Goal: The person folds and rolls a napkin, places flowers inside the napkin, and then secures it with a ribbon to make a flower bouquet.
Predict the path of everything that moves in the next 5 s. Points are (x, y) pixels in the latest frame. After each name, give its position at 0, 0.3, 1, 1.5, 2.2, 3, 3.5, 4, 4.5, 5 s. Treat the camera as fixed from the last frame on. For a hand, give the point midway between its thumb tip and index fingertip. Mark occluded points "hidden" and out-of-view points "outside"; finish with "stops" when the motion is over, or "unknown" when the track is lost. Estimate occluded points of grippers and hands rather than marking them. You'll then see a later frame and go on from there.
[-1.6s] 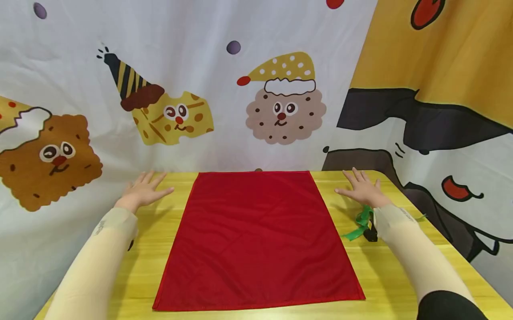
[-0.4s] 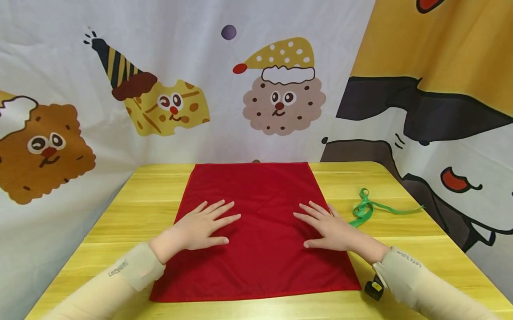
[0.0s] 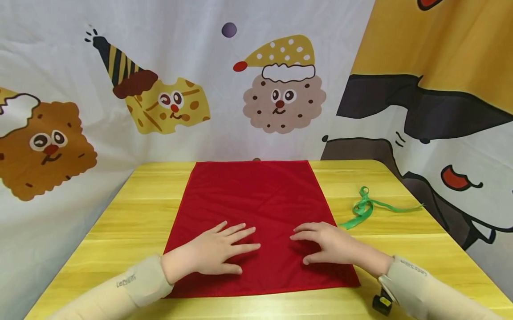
left hand: (251, 261) (255, 279) unknown
right hand: (299, 252) (310, 267) (327, 288) (327, 283) (315, 277) (324, 262) (322, 253) (324, 233) (324, 219) (316, 205)

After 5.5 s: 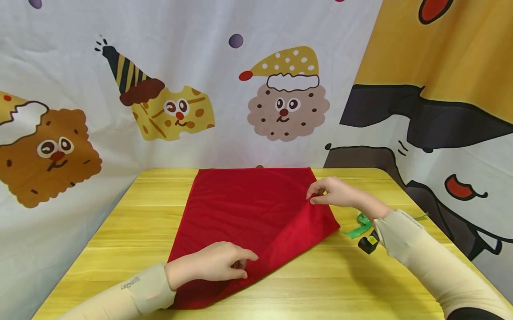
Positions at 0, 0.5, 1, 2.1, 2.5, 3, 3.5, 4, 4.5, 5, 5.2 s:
red cloth napkin: (254, 224) (253, 223) (251, 221) (243, 218) (241, 217) (238, 215) (233, 214) (230, 213) (227, 212) (223, 211) (223, 211)
left hand: (253, 271) (248, 263) (241, 255) (225, 237) (221, 235) (218, 226) (211, 223) (205, 219) (200, 213) (195, 211) (194, 211)
right hand: (312, 203) (301, 193) (290, 182) (270, 165) (263, 162) (255, 158) (246, 154) (240, 151) (239, 152) (235, 154) (234, 155)

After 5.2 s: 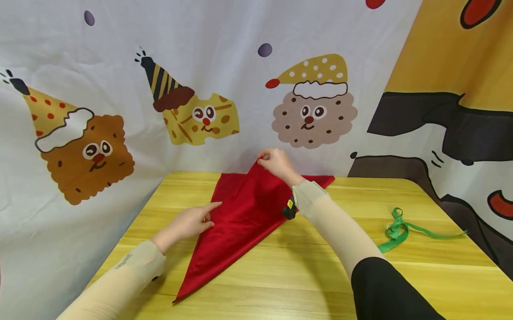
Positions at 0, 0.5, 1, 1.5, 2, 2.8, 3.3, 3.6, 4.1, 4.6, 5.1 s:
left hand: (219, 215) (216, 216) (216, 218) (214, 226) (213, 227) stops
right hand: (258, 161) (254, 163) (247, 169) (244, 176) (241, 174) (238, 181) (237, 186) (237, 188) (237, 190) (237, 190) (233, 186)

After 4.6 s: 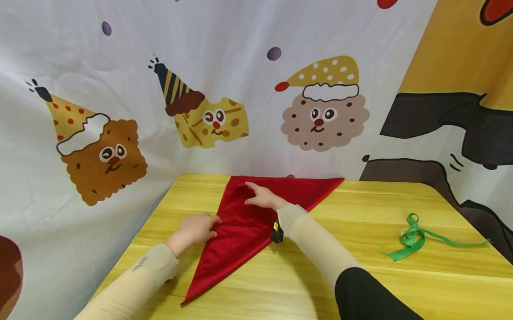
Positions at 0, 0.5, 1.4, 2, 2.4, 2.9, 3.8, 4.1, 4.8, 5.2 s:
left hand: (220, 231) (219, 231) (220, 229) (214, 234) (200, 256) (197, 267) (198, 269) (196, 270) (196, 266) (201, 264)
right hand: (246, 192) (242, 189) (251, 224) (226, 263) (210, 283) (211, 289) (210, 288) (210, 286) (216, 267) (214, 263)

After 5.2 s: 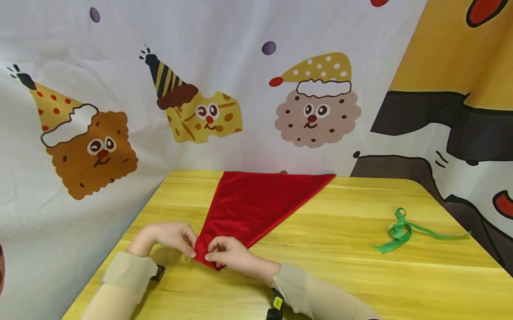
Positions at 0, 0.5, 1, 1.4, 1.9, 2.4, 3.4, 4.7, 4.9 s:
left hand: (194, 259) (201, 257) (206, 252) (206, 258) (203, 260) (203, 261) (203, 265) (201, 254) (207, 248)
right hand: (207, 258) (212, 242) (218, 246) (220, 260) (221, 262) (223, 263) (219, 266) (225, 257) (226, 256)

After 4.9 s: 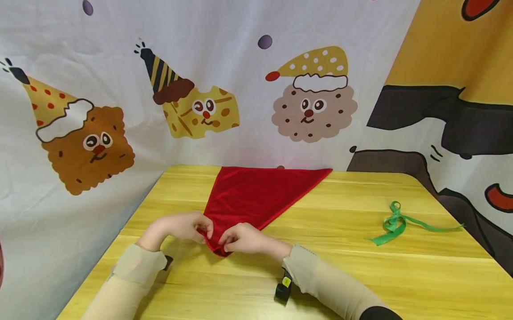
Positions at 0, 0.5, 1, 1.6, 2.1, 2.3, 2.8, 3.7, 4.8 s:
left hand: (205, 243) (216, 232) (225, 230) (229, 228) (220, 221) (219, 223) (217, 227) (218, 229) (214, 232)
right hand: (223, 250) (230, 242) (233, 235) (238, 237) (235, 236) (236, 240) (238, 239) (241, 242) (241, 244)

